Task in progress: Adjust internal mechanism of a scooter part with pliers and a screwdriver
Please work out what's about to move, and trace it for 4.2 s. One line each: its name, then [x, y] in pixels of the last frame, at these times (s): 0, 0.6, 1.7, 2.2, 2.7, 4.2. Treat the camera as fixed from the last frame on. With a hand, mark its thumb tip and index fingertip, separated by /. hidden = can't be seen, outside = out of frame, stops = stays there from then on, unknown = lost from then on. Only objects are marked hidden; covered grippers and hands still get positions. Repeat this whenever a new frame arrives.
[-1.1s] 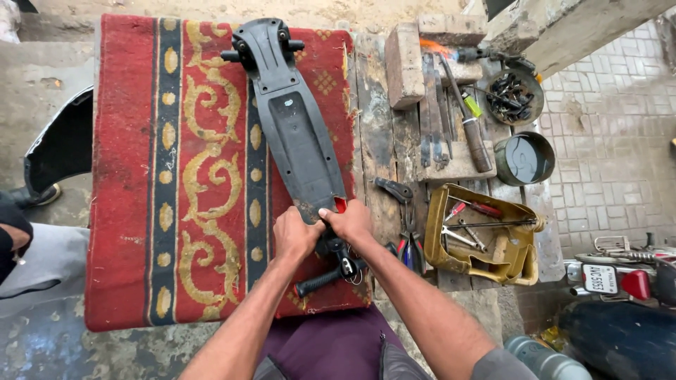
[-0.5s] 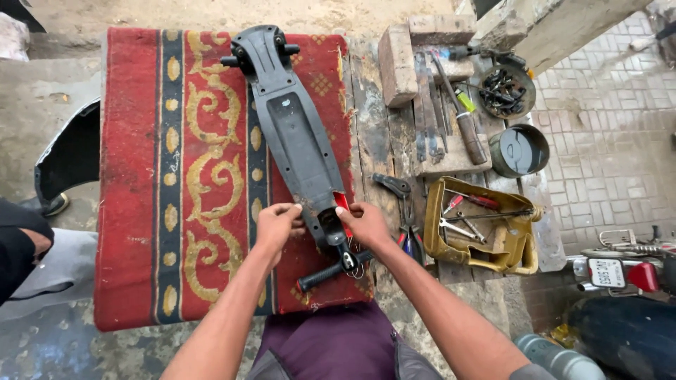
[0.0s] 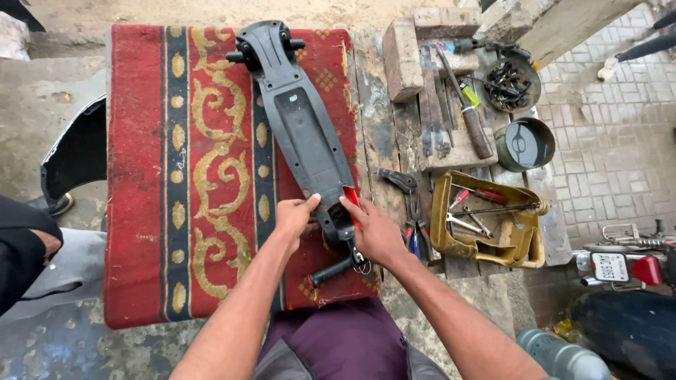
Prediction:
black and red kick scooter: [308, 154] [307, 152] [320, 153] [320, 160] [320, 156] [328, 141]
red-handled pliers: [414, 226] [414, 226] [405, 235] [413, 233] [404, 229] [436, 227]
left hand: [322, 195]/[313, 203] [326, 193]/[308, 201] [336, 192]/[316, 199] [334, 198]/[316, 204] [338, 196]/[319, 199] [345, 175]/[326, 181]
right hand: [359, 228]/[341, 198] [366, 232]/[341, 195] [393, 226]/[410, 218] [395, 222]/[407, 209] [387, 222]/[399, 214] [415, 213]/[416, 222]

